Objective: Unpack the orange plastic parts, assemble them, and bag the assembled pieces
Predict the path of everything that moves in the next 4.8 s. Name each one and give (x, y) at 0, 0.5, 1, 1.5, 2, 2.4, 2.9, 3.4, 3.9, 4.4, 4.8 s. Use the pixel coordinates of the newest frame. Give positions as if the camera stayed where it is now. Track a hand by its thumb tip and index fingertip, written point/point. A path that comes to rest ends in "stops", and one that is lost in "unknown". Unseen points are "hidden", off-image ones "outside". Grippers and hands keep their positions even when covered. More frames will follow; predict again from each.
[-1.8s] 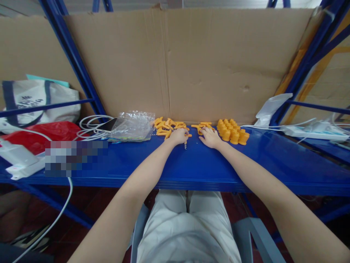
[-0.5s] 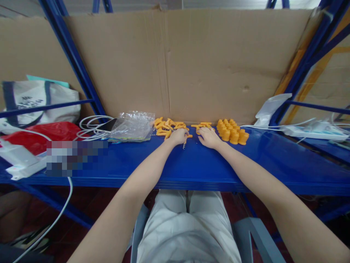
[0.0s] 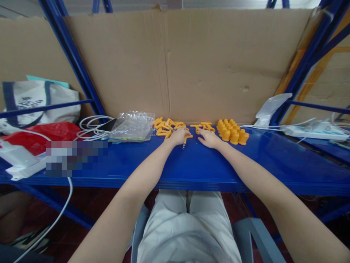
orange T-handle corkscrew: (186, 137) (186, 137) (189, 139) (188, 132) (189, 131) (188, 129) stops
orange plastic corkscrew sleeve: (226, 135) (225, 136) (217, 137) (210, 133) (210, 132) (209, 132) (205, 130) (203, 129) stops
left hand: (184, 137)/(190, 135) (184, 139)/(192, 136) (184, 139)/(190, 139) (184, 134)/(188, 131) (183, 132)/(187, 130) (182, 131)/(185, 128) (186, 131)/(188, 128) stops
right hand: (199, 137)/(195, 132) (222, 127)/(222, 125) (216, 133)/(215, 130) (210, 137)/(210, 134) (211, 138)/(209, 134) (207, 135)/(204, 131) (202, 132)/(200, 128) (203, 123)/(205, 127) (202, 123)/(205, 131) (202, 131)/(202, 125) (201, 129)/(202, 131)

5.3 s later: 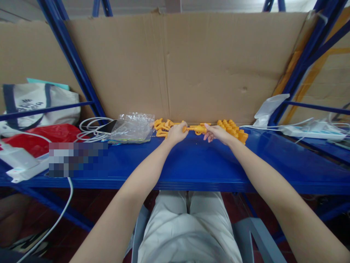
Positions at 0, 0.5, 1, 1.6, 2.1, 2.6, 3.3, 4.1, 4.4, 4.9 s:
orange T-handle corkscrew: (187, 129) (187, 129) (194, 125) (203, 125) (209, 126) stops
orange plastic corkscrew sleeve: (200, 129) (199, 129) (206, 124) (207, 129) (211, 130) stops
orange T-handle corkscrew: hidden hidden (161, 135) (161, 135) (161, 135) (161, 134) (164, 132) (177, 133) (184, 135) (185, 139)
orange plastic corkscrew sleeve: hidden hidden hidden hidden hidden (222, 133) (219, 132) (216, 133) stops
left hand: (186, 130)/(186, 128) (186, 131)/(186, 128) (183, 135)/(181, 120) (182, 137)/(181, 136) (181, 136)/(181, 135) (173, 134)/(173, 129) (174, 130)/(177, 128) (183, 141)/(188, 132) (187, 140)/(195, 135) (189, 142)/(183, 140)
right hand: (202, 122)/(203, 134) (201, 124)/(201, 131) (204, 122)/(208, 120) (204, 132)/(201, 125) (209, 132)/(209, 118) (221, 127)/(219, 119) (216, 134)/(215, 127) (214, 133)/(211, 131) stops

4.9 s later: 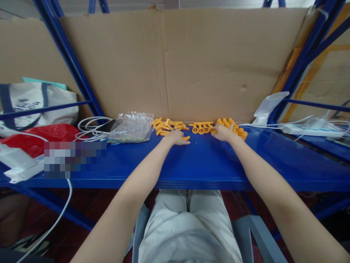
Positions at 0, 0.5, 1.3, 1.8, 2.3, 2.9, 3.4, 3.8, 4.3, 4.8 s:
orange T-handle corkscrew: (185, 138) (181, 130) (191, 137) (188, 132) (189, 133) (189, 131) (188, 130) stops
orange plastic corkscrew sleeve: (214, 131) (214, 131) (209, 132) (210, 132) (207, 132) (202, 131) (200, 130) stops
left hand: (189, 141)/(183, 139) (183, 132)/(180, 130) (191, 140)/(188, 140) (182, 135)/(185, 133) (186, 134)/(188, 134) (188, 133)/(190, 133) (186, 130)/(188, 133) (186, 130)/(188, 131) stops
right hand: (211, 132)/(209, 131) (211, 132)/(209, 132) (207, 137)/(208, 133) (211, 135)/(206, 132) (207, 135)/(200, 131) (203, 134)/(195, 127) (202, 129)/(200, 127) (203, 131)/(200, 125) (200, 127)/(200, 129) (203, 122)/(203, 128)

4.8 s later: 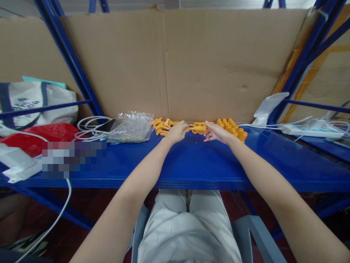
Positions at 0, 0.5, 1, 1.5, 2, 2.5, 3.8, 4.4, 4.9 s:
left hand: (187, 130)/(188, 130) (187, 130)/(188, 130) (187, 129)/(189, 129) (186, 130)/(188, 130) (187, 131)/(188, 131) (188, 130)/(190, 130) (187, 130)/(187, 122) stops
right hand: (203, 122)/(203, 128) (205, 122)/(200, 132) (203, 122)/(203, 132) (201, 129)/(201, 127) (202, 129)/(201, 127) (203, 122)/(203, 134) (203, 127)/(206, 132) stops

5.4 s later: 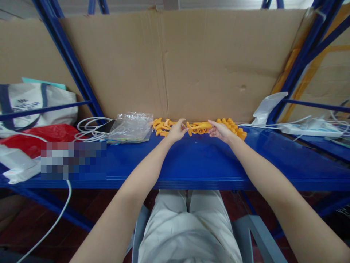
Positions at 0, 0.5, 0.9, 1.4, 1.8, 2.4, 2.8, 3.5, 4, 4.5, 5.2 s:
orange T-handle corkscrew: (189, 129) (205, 117) (205, 121) (203, 124) (203, 124) (201, 122) stops
orange plastic corkscrew sleeve: (205, 126) (213, 121) (208, 126) (206, 126) (206, 126) (204, 126) stops
left hand: (187, 129)/(186, 121) (188, 133)/(190, 127) (188, 133)/(191, 130) (189, 134)/(191, 132) (188, 134)/(191, 133) (189, 134)/(191, 134) (189, 135)/(191, 136) (187, 133)/(189, 135) (160, 131)/(150, 126) (162, 131)/(156, 128) (159, 131)/(154, 130)
right hand: (207, 120)/(208, 126) (207, 123)/(211, 119) (205, 131)/(206, 125) (207, 129)/(206, 126) (210, 127)/(207, 124) (208, 131)/(205, 124) (214, 130)/(211, 127) (211, 131)/(206, 127) (208, 131)/(203, 130) (206, 133)/(201, 132) (205, 133)/(201, 133)

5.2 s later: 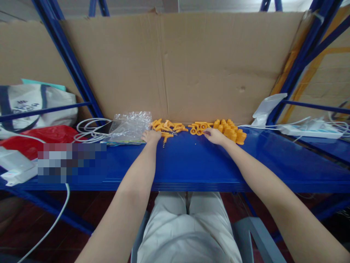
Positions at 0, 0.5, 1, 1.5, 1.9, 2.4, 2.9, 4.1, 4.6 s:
orange T-handle corkscrew: (200, 123) (200, 123) (200, 123) (200, 123) (200, 123) (203, 125) (202, 116) (183, 130) (181, 130)
orange plastic corkscrew sleeve: (203, 126) (203, 126) (203, 126) (203, 126) (205, 127) (213, 126) (215, 118) (195, 132) (194, 132)
clear plastic bag with printed header: (132, 127) (160, 109) (186, 134) (184, 132) (182, 133) (180, 134) (174, 130) (179, 128) (180, 128)
left hand: (158, 132)/(153, 131) (164, 124)/(170, 116) (175, 141)/(180, 143) (174, 140)/(177, 141) (176, 139)/(176, 137) (200, 143)/(191, 144) (188, 139)/(188, 140) (183, 122)/(183, 124) (168, 125)/(168, 121)
right hand: (205, 134)/(201, 134) (206, 134)/(201, 132) (208, 131)/(204, 130) (205, 133)/(201, 127) (205, 129)/(203, 127) (209, 126)/(212, 122) (215, 119)/(213, 114) (195, 133)/(199, 129) (195, 134)/(199, 129)

